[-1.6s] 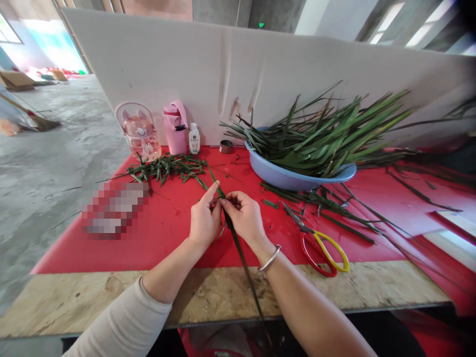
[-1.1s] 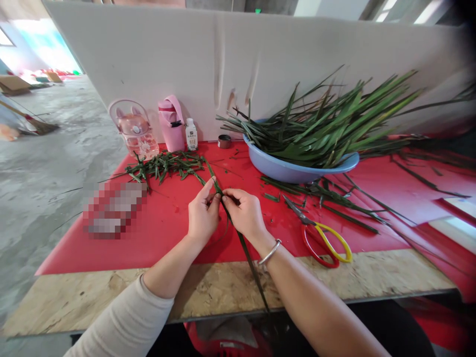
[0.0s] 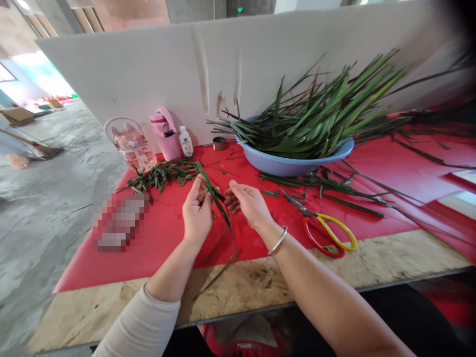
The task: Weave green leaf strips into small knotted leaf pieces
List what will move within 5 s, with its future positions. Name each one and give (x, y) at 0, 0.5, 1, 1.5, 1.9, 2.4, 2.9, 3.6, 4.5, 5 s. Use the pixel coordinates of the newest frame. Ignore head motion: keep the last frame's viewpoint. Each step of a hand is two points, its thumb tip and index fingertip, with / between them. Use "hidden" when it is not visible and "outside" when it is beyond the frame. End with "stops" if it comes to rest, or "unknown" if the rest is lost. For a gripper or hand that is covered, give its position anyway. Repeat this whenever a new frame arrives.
knotted green leaf strip: (213, 193) (206, 187) (219, 195) (219, 194) (219, 196) (216, 194) (223, 197) (216, 193) (203, 191) (224, 193)
left hand: (213, 193)/(199, 175) (212, 190)/(194, 173) (218, 201)/(207, 180) (219, 202)/(213, 182) (218, 202)/(216, 185) (218, 198)/(214, 179) (225, 201)/(225, 183) (221, 197)/(216, 182) (207, 192)/(200, 183) (228, 208)/(225, 192)
right hand: (230, 182)/(229, 195) (238, 179)/(231, 191) (222, 198)/(222, 201) (225, 198)/(221, 199) (227, 200)/(218, 200) (231, 190)/(227, 197) (230, 192)/(226, 197) (243, 183)/(239, 177) (218, 214)/(224, 219) (217, 205)/(213, 207)

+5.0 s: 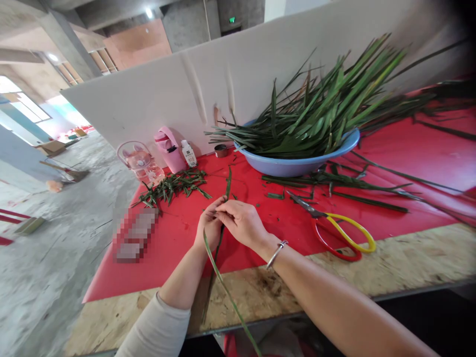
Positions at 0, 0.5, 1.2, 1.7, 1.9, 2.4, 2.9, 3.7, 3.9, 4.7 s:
knotted green leaf strip: (224, 201) (219, 205) (223, 208) (216, 201) (218, 204) (214, 201) (211, 200) (210, 201) (208, 205) (207, 204)
left hand: (229, 215)/(225, 200) (218, 210)/(221, 192) (227, 211)/(226, 194) (220, 205)/(214, 190) (221, 207)/(214, 193) (216, 206)/(210, 191) (214, 204)/(205, 191) (213, 203)/(204, 190) (206, 202)/(204, 191) (203, 200)/(205, 191)
right hand: (217, 213)/(214, 216) (238, 197)/(227, 192) (223, 205)/(226, 211) (232, 196)/(229, 200) (220, 208)/(221, 202) (221, 209)/(214, 204) (218, 208)/(213, 201) (216, 210)/(210, 202) (213, 216)/(208, 203) (214, 214)/(217, 216)

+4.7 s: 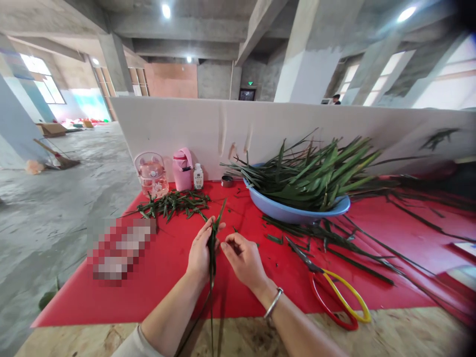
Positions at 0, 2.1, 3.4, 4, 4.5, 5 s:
knotted green leaf strip: (214, 233) (228, 242) (226, 240) (229, 243) (224, 236) (222, 237)
left hand: (213, 228)/(213, 218) (236, 244)/(230, 226) (226, 240)/(231, 227) (237, 246)/(236, 231) (231, 240)/(227, 224) (222, 232)/(225, 225)
right hand: (222, 245)/(223, 249) (231, 236)/(241, 242) (241, 239)/(243, 244) (234, 238)/(234, 239) (238, 241)/(234, 234) (220, 254)/(212, 254)

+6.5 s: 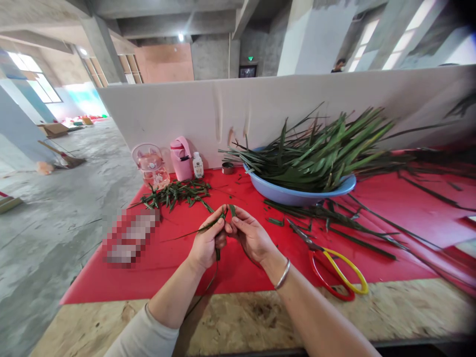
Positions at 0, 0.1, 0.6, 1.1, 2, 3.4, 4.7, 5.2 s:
left hand: (224, 219)/(225, 206) (224, 219)/(224, 206) (223, 220)/(219, 208) (228, 223)/(223, 219) (232, 225)/(230, 218) (229, 222)/(224, 211) (218, 215)/(214, 208) (220, 215)/(221, 218)
right hand: (233, 219)/(228, 209) (229, 218)/(223, 209) (226, 223)/(221, 208) (229, 217)/(231, 217) (236, 217)/(232, 213) (232, 218)/(232, 218) (220, 235)/(222, 208) (224, 233)/(217, 217)

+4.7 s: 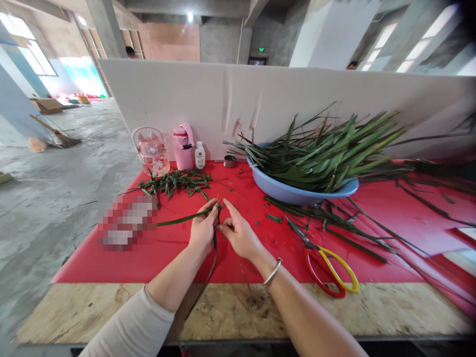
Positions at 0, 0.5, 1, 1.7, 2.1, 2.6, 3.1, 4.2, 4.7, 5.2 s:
knotted green leaf strip: (217, 210) (218, 212) (212, 210) (224, 211) (222, 211) (223, 210) (218, 211) (224, 207) (229, 209) (228, 211)
left hand: (220, 207)/(215, 199) (222, 207)/(222, 209) (213, 204)/(209, 197) (227, 214)/(222, 204) (224, 212)/(219, 204) (225, 211)/(223, 204) (219, 209)/(217, 205) (228, 210)/(227, 202) (233, 212)/(234, 203) (230, 214)/(230, 207)
right hand: (220, 226)/(223, 200) (224, 225)/(218, 208) (218, 229)/(215, 227) (231, 216)/(224, 211) (229, 217)/(222, 212) (228, 216)/(221, 211) (223, 220)/(216, 211) (228, 216)/(228, 211) (236, 218)/(236, 217) (234, 225)/(236, 214)

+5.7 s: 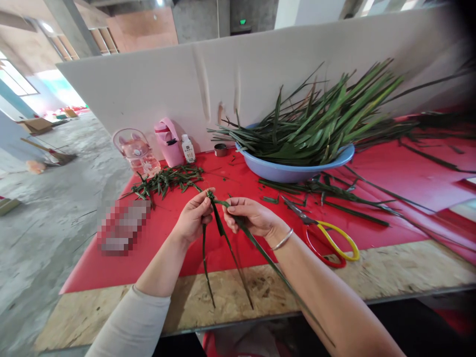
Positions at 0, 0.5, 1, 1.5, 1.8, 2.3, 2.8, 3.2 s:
knotted green leaf strip: (212, 198) (216, 200) (218, 203) (215, 203) (219, 203) (217, 205) (219, 205) (216, 202)
left hand: (211, 198)/(213, 189) (216, 203)/(217, 195) (221, 207)/(222, 200) (216, 205)/(218, 197) (220, 209)/(224, 199) (218, 206)/(214, 204) (220, 208)/(221, 203) (215, 205)/(215, 200)
right hand: (229, 211)/(228, 213) (225, 196)/(220, 197) (222, 200)/(224, 203) (219, 203)/(220, 200) (221, 203)/(225, 209) (222, 199)/(233, 201) (223, 200)/(225, 201) (221, 203)/(217, 202)

